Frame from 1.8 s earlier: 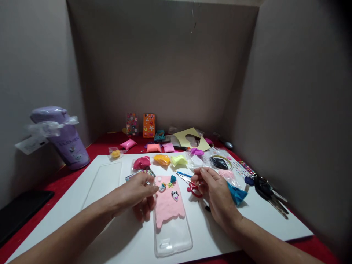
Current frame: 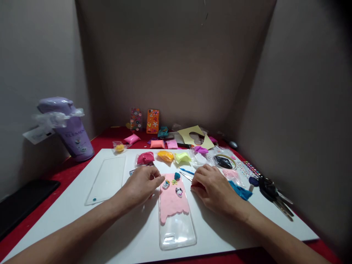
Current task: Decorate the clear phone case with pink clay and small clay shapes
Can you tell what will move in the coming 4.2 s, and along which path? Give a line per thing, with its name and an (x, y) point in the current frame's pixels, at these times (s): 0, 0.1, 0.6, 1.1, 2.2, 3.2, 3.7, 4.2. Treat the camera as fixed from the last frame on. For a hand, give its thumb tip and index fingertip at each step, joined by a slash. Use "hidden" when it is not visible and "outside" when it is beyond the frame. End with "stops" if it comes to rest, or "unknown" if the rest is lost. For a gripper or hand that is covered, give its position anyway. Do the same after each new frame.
small magenta clay ball: (193, 187) (194, 186) (195, 179) hidden hidden hidden hidden hidden
right hand: (198, 185)/(195, 188) (199, 185)/(196, 188) (199, 175)/(194, 177) (199, 171)/(201, 181) (200, 172)/(200, 177) (201, 174)/(202, 180) (197, 175)/(199, 180) (198, 176)/(200, 186)

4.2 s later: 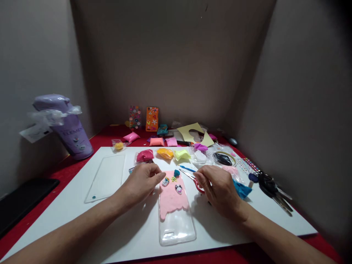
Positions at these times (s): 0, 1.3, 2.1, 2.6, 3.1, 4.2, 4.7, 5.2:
left hand: (168, 172)/(159, 183) (145, 147)/(143, 151) (152, 152)/(150, 158) (153, 154)/(152, 160) (154, 155)/(153, 160) (156, 157)/(153, 163) stops
right hand: (198, 173)/(200, 183) (196, 176)/(198, 184) (195, 175)/(196, 180) (197, 172)/(194, 175) (194, 177)/(192, 180) (193, 176)/(196, 182) (192, 179)/(197, 182) (192, 179)/(198, 182)

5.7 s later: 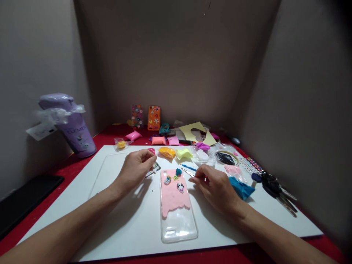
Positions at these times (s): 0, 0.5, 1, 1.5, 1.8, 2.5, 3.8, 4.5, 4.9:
left hand: (158, 156)/(156, 164) (159, 158)/(156, 164) (159, 159)/(157, 165) (160, 160)/(158, 166) (160, 160)/(158, 166) (160, 161)/(158, 167) (161, 162)/(158, 169) stops
right hand: (194, 177)/(199, 180) (195, 174)/(196, 180) (194, 175)/(199, 186) (194, 175)/(195, 180) (197, 174)/(194, 178) (191, 180)/(198, 187) (199, 175)/(193, 175) (194, 177)/(192, 180) (194, 178)/(192, 180)

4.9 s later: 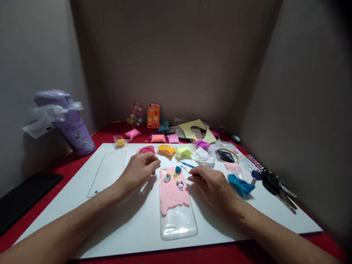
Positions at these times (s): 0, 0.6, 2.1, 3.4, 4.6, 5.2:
left hand: (160, 162)/(159, 168) (160, 162)/(160, 168) (161, 163)/(160, 170) (162, 163)/(161, 169) (194, 184)/(187, 202) (188, 173)/(185, 179)
right hand: (193, 175)/(191, 177) (190, 179)/(195, 186) (195, 173)/(191, 173) (196, 175)/(196, 183) (193, 185)/(190, 188) (194, 182)/(190, 172)

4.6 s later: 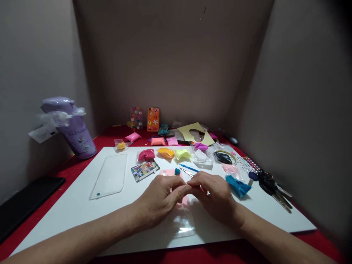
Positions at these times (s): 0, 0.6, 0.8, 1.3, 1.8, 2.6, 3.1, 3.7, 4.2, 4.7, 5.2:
small magenta clay ball: hidden (185, 175) (183, 178) (182, 184) (182, 185) hidden hidden hidden (183, 184) hidden hidden
left hand: (192, 185)/(185, 201) (186, 174)/(183, 180) (183, 179)/(180, 187) (182, 181)/(178, 193) (182, 179)/(176, 196) (182, 184)/(180, 194) (187, 185)/(180, 198) (189, 188)/(180, 197) (181, 179)/(179, 193) (183, 180)/(177, 193) (187, 184)/(178, 194)
right hand: (191, 185)/(188, 189) (191, 183)/(188, 173) (189, 184)/(185, 178) (188, 186)/(182, 184) (189, 187)/(182, 188) (188, 189)/(182, 190) (189, 191)/(184, 191) (190, 193)/(184, 193) (192, 192)/(185, 188) (190, 190)/(183, 187) (190, 193)/(179, 187)

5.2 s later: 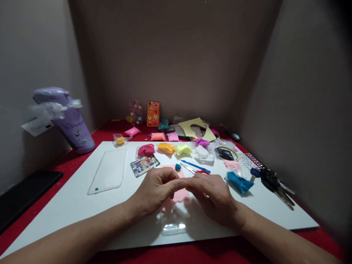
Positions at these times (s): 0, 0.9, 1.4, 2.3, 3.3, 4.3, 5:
left hand: (188, 179)/(179, 190) (187, 181)/(178, 195) (181, 176)/(182, 185) (186, 181)/(176, 193) (184, 180)/(181, 191) stops
right hand: (191, 188)/(180, 183) (188, 191)/(182, 193) (189, 191)/(182, 188) (189, 190)/(181, 188) (188, 192)/(180, 191) (187, 191)/(182, 194) (187, 191)/(183, 195)

